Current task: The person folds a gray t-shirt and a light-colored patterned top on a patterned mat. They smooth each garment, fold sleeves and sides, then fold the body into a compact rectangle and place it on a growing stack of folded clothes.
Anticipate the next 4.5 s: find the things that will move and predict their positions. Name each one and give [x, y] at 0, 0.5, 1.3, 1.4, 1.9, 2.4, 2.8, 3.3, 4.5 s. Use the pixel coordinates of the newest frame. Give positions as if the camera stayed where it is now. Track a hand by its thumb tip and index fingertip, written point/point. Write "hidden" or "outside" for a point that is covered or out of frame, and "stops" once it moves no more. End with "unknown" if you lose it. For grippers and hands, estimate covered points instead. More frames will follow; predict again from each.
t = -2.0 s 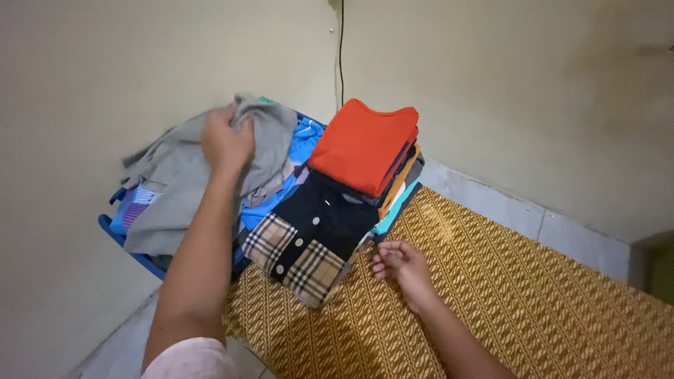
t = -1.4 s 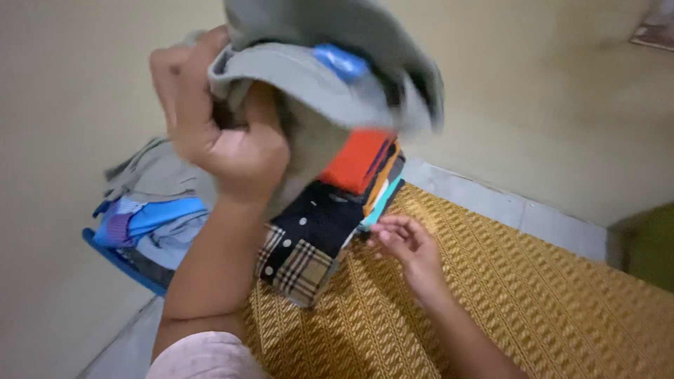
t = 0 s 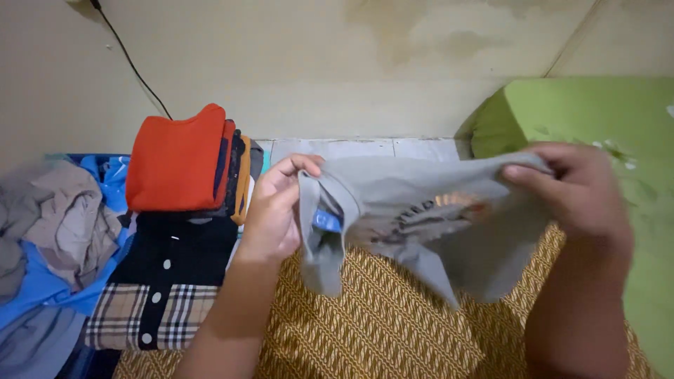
gray printed t-shirt: [427, 223] [419, 242] [424, 241] [424, 240] [427, 243] [432, 252] [427, 259] [420, 255] [414, 247]
left hand: [317, 187]/[314, 176] [335, 201]/[342, 189] [357, 233]/[342, 222] [350, 230]/[335, 218] [355, 274]/[335, 246] [343, 274]/[340, 281] [340, 277]/[333, 253] [360, 185]/[354, 174] [351, 192]/[355, 178]
right hand: [504, 175]/[504, 169] [475, 192]/[475, 171] [492, 224]/[503, 222] [510, 214]/[523, 218] [483, 252]/[518, 226] [533, 284]/[512, 252] [513, 300]/[509, 270] [489, 198]/[486, 185] [441, 192]/[445, 171]

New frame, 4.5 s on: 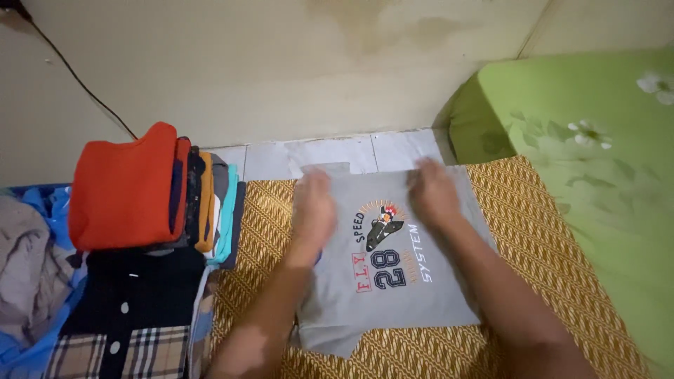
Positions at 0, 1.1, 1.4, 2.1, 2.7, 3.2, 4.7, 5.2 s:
gray printed t-shirt: [390, 253] [385, 248] [385, 248] [385, 248] [385, 248] [385, 248] [381, 227] [381, 226]
left hand: [322, 199]/[325, 183] [290, 208]/[275, 193] [331, 229]/[321, 204] [345, 277]/[332, 244] [357, 328]/[380, 291] [374, 310]/[353, 290] [312, 256]/[295, 256] [304, 252]/[283, 237]
right hand: [415, 190]/[418, 168] [453, 199]/[474, 179] [425, 217]/[435, 189] [424, 254]/[431, 220] [388, 322]/[374, 270] [432, 297]/[381, 264] [477, 243]/[481, 238] [477, 238]/[491, 232]

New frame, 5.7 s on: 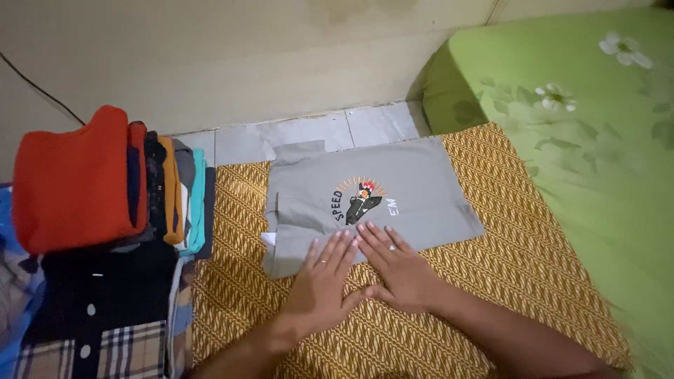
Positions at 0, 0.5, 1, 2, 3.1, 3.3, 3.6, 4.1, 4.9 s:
gray printed t-shirt: [366, 204] [366, 204] [366, 204] [368, 211] [364, 211] [364, 211] [364, 211] [366, 207] [372, 222]
left hand: [371, 288]/[355, 238] [325, 271]/[297, 231] [304, 254]/[271, 225] [304, 259]/[270, 231] [273, 275]/[296, 237] [289, 233]/[286, 206] [293, 185]/[280, 169] [293, 164]/[283, 161] [279, 235]/[273, 232]
right hand: [362, 294]/[356, 237] [419, 246]/[423, 205] [381, 207]/[375, 193] [299, 201]/[302, 189] [369, 240]/[348, 245] [375, 202]/[361, 184] [383, 177]/[385, 152] [421, 154]/[425, 147] [448, 196]/[443, 189]

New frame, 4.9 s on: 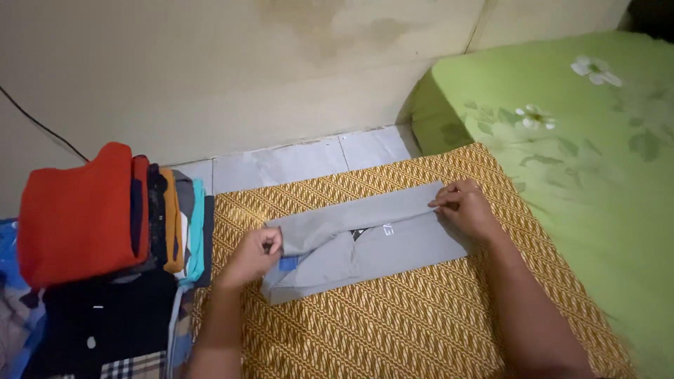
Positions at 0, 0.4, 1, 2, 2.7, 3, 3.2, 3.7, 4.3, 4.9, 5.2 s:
left hand: [277, 257]/[271, 254] [276, 256]/[266, 253] [312, 244]/[308, 219] [341, 252]/[328, 226] [315, 262]/[302, 236] [326, 272]/[330, 242] [316, 278]/[318, 262] [284, 221]/[286, 209] [289, 228]/[280, 203] [326, 249]/[307, 225] [313, 248]/[284, 226]
right hand: [439, 212]/[434, 205] [442, 210]/[436, 210] [382, 228]/[382, 197] [359, 235]/[364, 202] [375, 220]/[380, 202] [318, 276]/[306, 228] [316, 284]/[319, 268] [334, 231]/[337, 230] [347, 222]/[355, 211] [315, 250]/[319, 220] [321, 254]/[326, 218]

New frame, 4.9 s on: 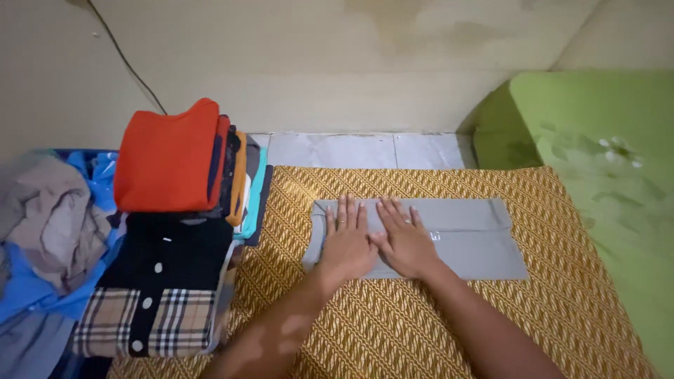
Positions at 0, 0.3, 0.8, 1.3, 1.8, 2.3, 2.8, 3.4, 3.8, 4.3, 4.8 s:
gray printed shorts: [11, 205] [11, 205] [11, 205] [11, 205] [11, 205] outside hidden [258, 202] [355, 209] [385, 240] [373, 240]
left hand: [379, 235]/[363, 208] [366, 232]/[341, 205] [365, 273]/[332, 229] [124, 232]/[121, 213] [18, 251]/outside outside outside [139, 168]/[167, 164] [294, 212]/[307, 203] [320, 213]/[324, 200] [433, 237]/[447, 195]
right hand: [369, 234]/[376, 206] [373, 239]/[383, 206] [366, 245]/[368, 215] [286, 288]/[269, 260] [273, 282]/[261, 261] [237, 308]/[221, 283] [226, 303]/[211, 278] [289, 203]/[301, 172] [430, 180]/[437, 203] [432, 235]/[432, 233] [440, 237]/[459, 193]

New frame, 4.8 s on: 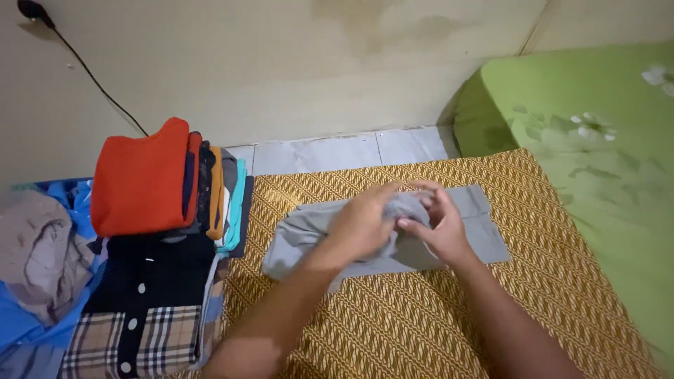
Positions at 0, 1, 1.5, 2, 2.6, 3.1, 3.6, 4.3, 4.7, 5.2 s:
gray printed shorts: [342, 237] [368, 268] [368, 263] [363, 267] [390, 266] stops
left hand: [393, 227]/[401, 185] [309, 229]/[300, 224] [307, 212]/[299, 208] [311, 227]/[305, 232] [330, 231]/[322, 236] [324, 213]/[317, 219] [324, 217]/[313, 221] [375, 244]/[356, 212] [352, 234]/[334, 208] [325, 305]/[322, 273]
right hand: [402, 226]/[416, 181] [444, 214]/[448, 205] [429, 238]/[436, 211] [423, 228]/[442, 228] [445, 207]/[458, 210] [451, 206]/[464, 207] [451, 202]/[462, 210] [385, 239]/[389, 206] [410, 223]/[424, 194] [409, 235]/[405, 210]

